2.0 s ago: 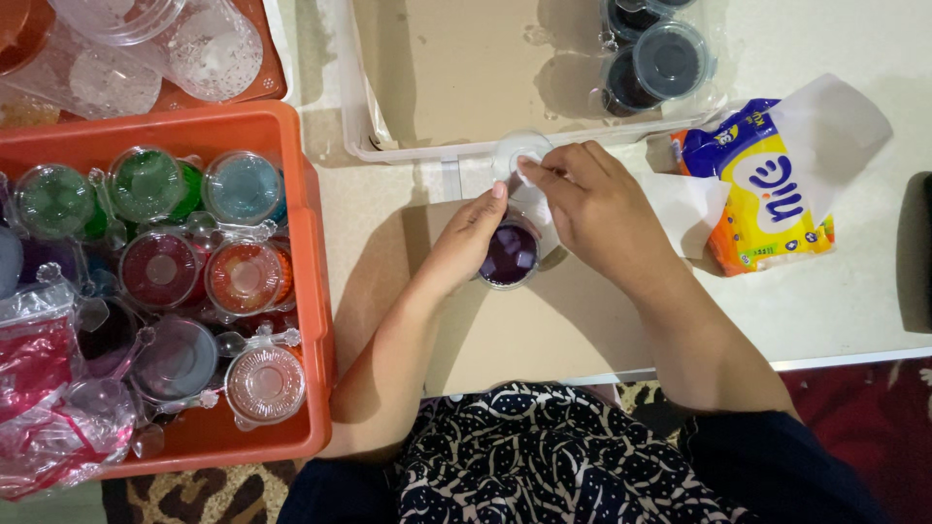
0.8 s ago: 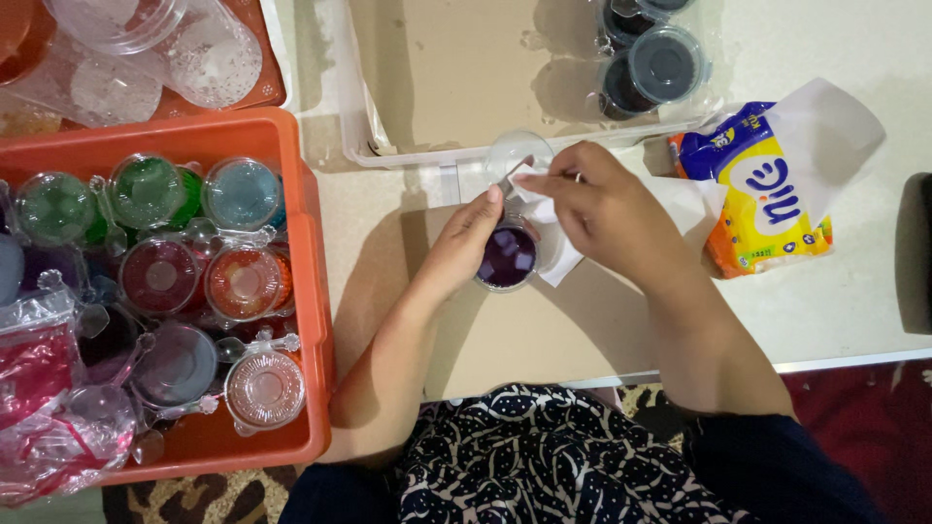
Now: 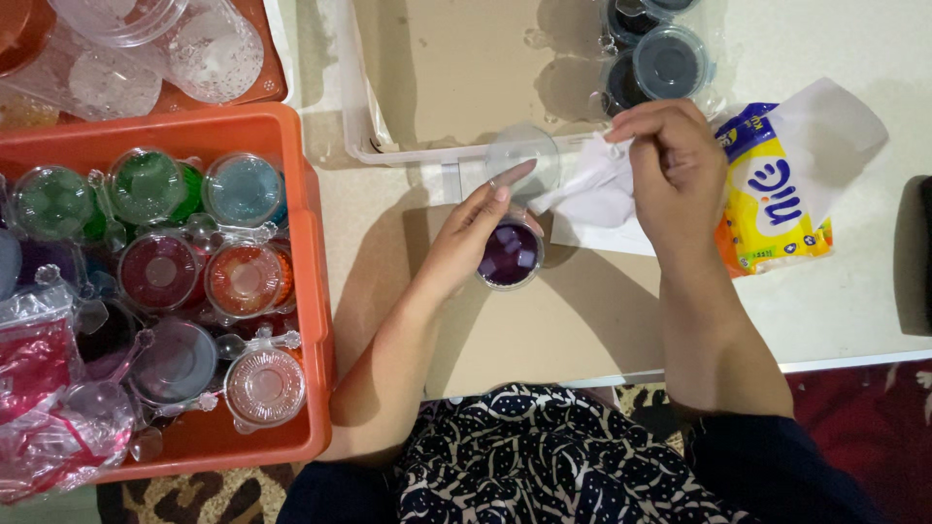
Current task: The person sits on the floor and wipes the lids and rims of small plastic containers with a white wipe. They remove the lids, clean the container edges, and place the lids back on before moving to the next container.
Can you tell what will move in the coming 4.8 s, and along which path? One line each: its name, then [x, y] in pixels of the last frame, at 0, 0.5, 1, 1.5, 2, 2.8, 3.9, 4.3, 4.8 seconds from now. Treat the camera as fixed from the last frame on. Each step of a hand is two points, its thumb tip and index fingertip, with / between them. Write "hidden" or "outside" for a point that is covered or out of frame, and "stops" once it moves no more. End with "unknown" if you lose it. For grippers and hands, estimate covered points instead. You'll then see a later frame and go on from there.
crumpled white wipe: [594, 186] [596, 170] [601, 188] [590, 185] [590, 180] hidden [581, 166] [600, 146] [593, 153]
left hand: [503, 188]/[531, 167] [504, 193]/[537, 179] [515, 196]/[539, 170] [523, 208]/[543, 169] [510, 194]/[544, 207] [525, 201]/[541, 215] [484, 172]/[516, 149] [510, 187]/[534, 160] [483, 183]/[529, 224]
right hand: [641, 138]/[618, 143] [605, 143]/[630, 103] [599, 152]/[619, 124] [568, 164]/[572, 151] [576, 158]/[583, 136] [559, 174]/[540, 151] [555, 198]/[532, 172] [581, 155]/[562, 140] [541, 189]/[523, 167]

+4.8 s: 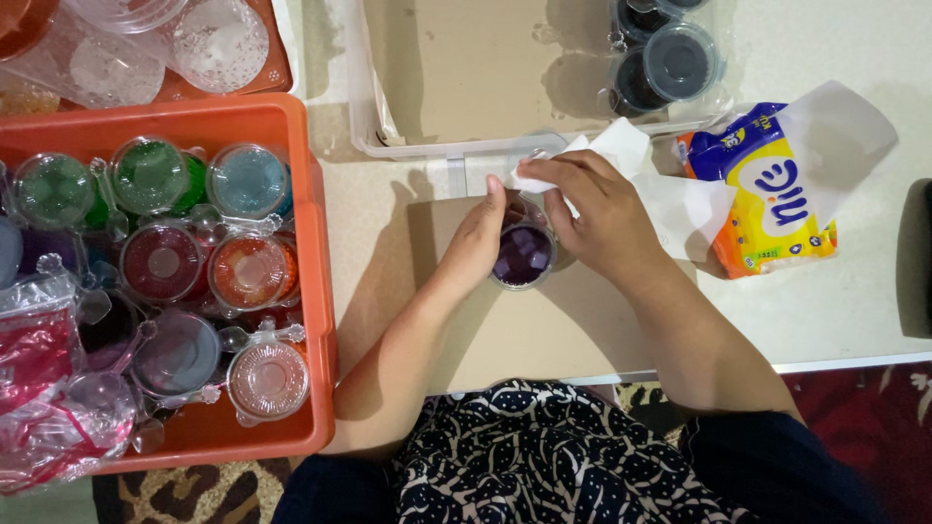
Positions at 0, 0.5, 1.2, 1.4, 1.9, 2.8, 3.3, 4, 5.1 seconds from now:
crumpled white wipe: [600, 154] [588, 161] [596, 153] [594, 152] [579, 169] [576, 158] [576, 155] [546, 163] [549, 160]
left hand: [488, 183]/[533, 225] [495, 171]/[532, 151] [518, 192]/[542, 179] [499, 184]/[537, 223] [483, 170]/[532, 161] [507, 187]/[538, 215] [507, 189]/[537, 191] [501, 182]/[533, 208] [485, 177]/[522, 191]
right hand: [547, 190]/[530, 168] [545, 205]/[522, 183] [568, 175]/[551, 154] [556, 183]/[538, 164] [550, 203]/[530, 185] [566, 178]/[551, 154] [560, 177]/[546, 155] [563, 173]/[552, 156] [568, 174]/[555, 157]

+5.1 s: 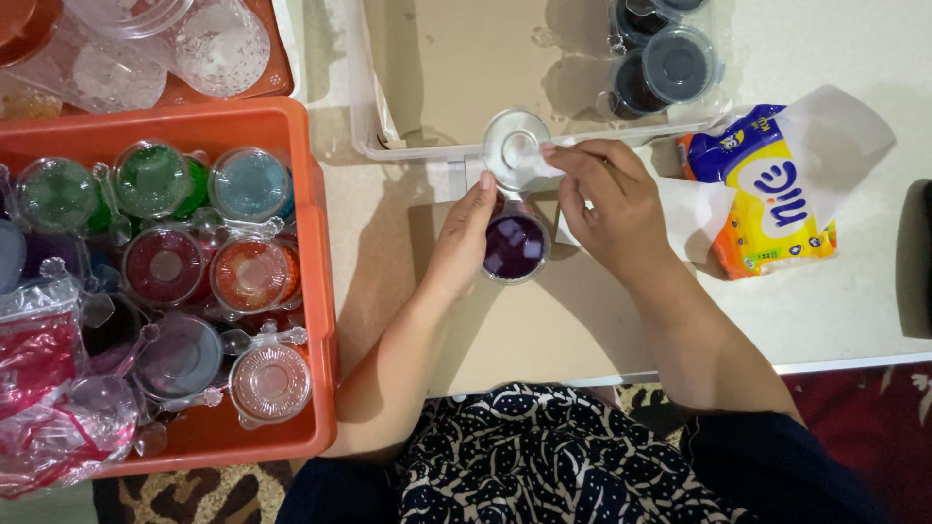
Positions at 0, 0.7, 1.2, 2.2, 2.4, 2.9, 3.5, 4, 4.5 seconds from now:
clear lidded cup of purple jelly: [513, 246] [514, 248] [526, 265] stops
crumpled white wipe: [548, 160] [557, 151] [584, 134] [603, 140] [561, 147] [539, 169] [554, 157] [557, 161] [571, 175]
left hand: [484, 177]/[521, 191] [484, 177]/[522, 197] [525, 205]/[549, 217] [520, 195]/[544, 177] [522, 197]/[548, 178] [493, 189]/[535, 231] [506, 195]/[548, 202] [508, 196]/[554, 204] [483, 179]/[528, 187]
right hand: [566, 173]/[553, 157] [575, 165]/[559, 152] [576, 162]/[565, 148] [602, 145]/[598, 135] [580, 166]/[571, 153] [551, 194]/[538, 182] [562, 181]/[550, 166] [562, 179]/[552, 164] [541, 214]/[530, 207]

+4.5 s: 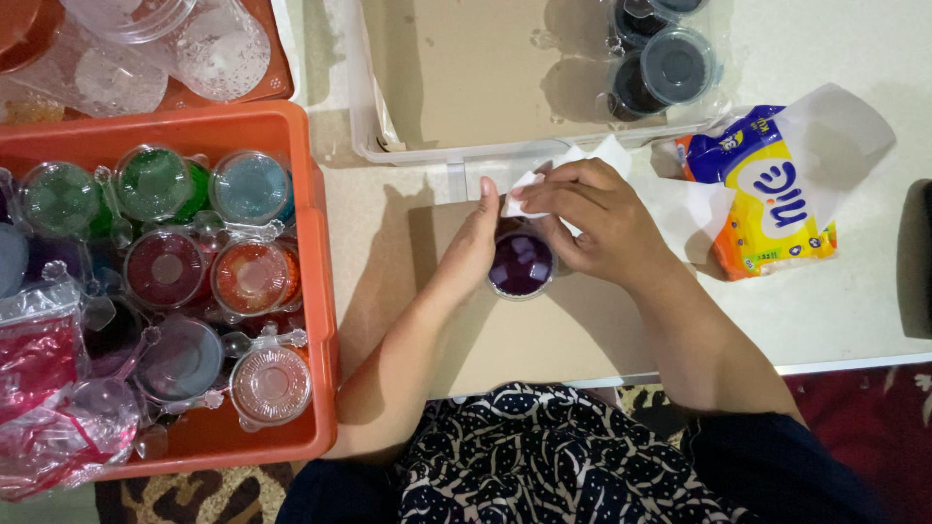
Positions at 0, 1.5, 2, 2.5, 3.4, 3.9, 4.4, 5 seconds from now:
clear lidded cup of purple jelly: [520, 263] [511, 241] [509, 239] [503, 236] [500, 233] [512, 234] [510, 234] [519, 233]
crumpled white wipe: [571, 175] [535, 176] [589, 197] [589, 191] [549, 280] stops
left hand: [483, 179]/[529, 187] [490, 176]/[523, 151] [482, 174]/[514, 149] [469, 172]/[502, 145] [455, 170]/[494, 141] [471, 163]/[512, 142] [465, 171]/[512, 151] [467, 183]/[535, 188]
right hand: [541, 214]/[530, 207] [549, 199]/[542, 194] [602, 148]/[606, 134] [593, 148]/[602, 127] [672, 212]/[678, 189] [656, 240]/[665, 224] [671, 224]/[681, 218] [597, 180]/[600, 172]

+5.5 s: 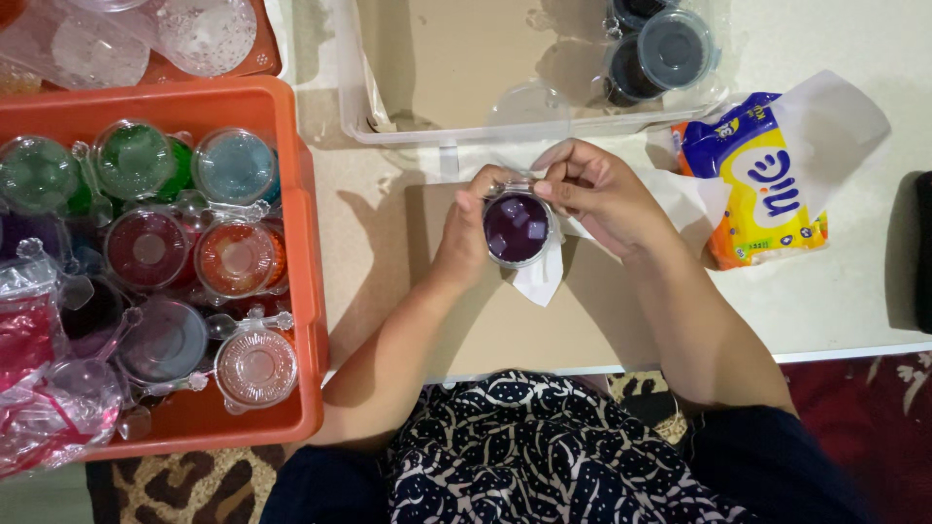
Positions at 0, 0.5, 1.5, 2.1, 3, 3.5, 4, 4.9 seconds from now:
clear lidded cup of purple jelly: [515, 227] [513, 225] [511, 227] [505, 226] [504, 213] [497, 218] [495, 215] [510, 239]
small clear plastic spoon: [518, 179] [511, 177] [513, 182] [514, 181] [511, 170] [501, 175] [499, 173] [525, 197]
left hand: [460, 198]/[524, 190] [455, 174]/[517, 183] [500, 180]/[506, 187] [495, 177]/[497, 187] [489, 167]/[493, 176] [480, 171]/[488, 178] [478, 168]/[484, 177] [509, 191]/[509, 199]
right hand: [543, 190]/[544, 171] [537, 182]/[536, 170] [530, 180]/[537, 182] [549, 164]/[557, 162] [761, 217]/[763, 213] [857, 291]/[863, 284] [859, 237]/[875, 231] [581, 150]/[563, 153]

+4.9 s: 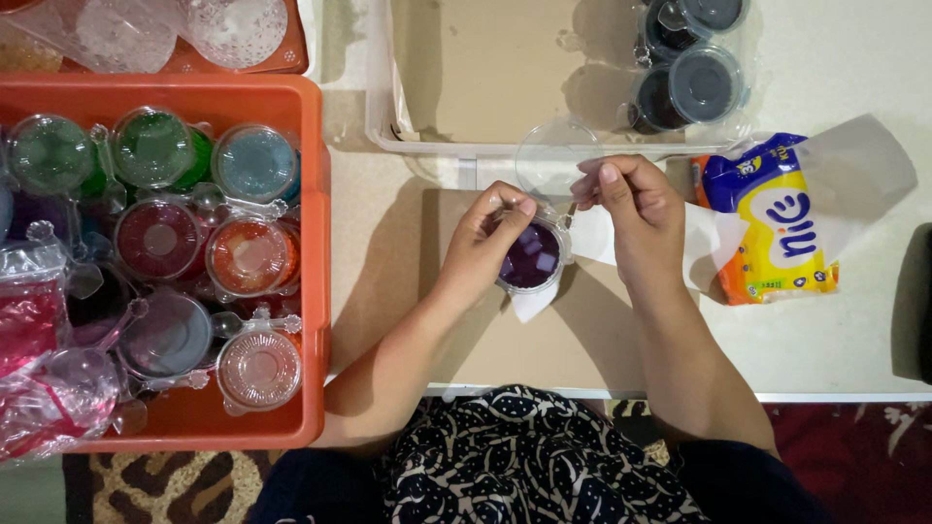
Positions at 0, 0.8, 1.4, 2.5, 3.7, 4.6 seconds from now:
clear lidded cup of purple jelly: [527, 255] [527, 254] [522, 249] [514, 240] [515, 240] [522, 249]
small clear plastic spoon: [545, 214] [544, 212] [539, 207] [528, 199] [531, 197] [541, 210]
left hand: [530, 206]/[528, 214] [527, 204]/[526, 214] [519, 199]/[521, 208] [510, 190]/[513, 199] [510, 192]/[513, 198] [525, 203]/[524, 213]
right hand: [608, 172]/[588, 173] [612, 170]/[605, 174] [768, 287]/[773, 284] [872, 280]/[873, 283] [895, 268]/[893, 264] [643, 149]/[619, 175]

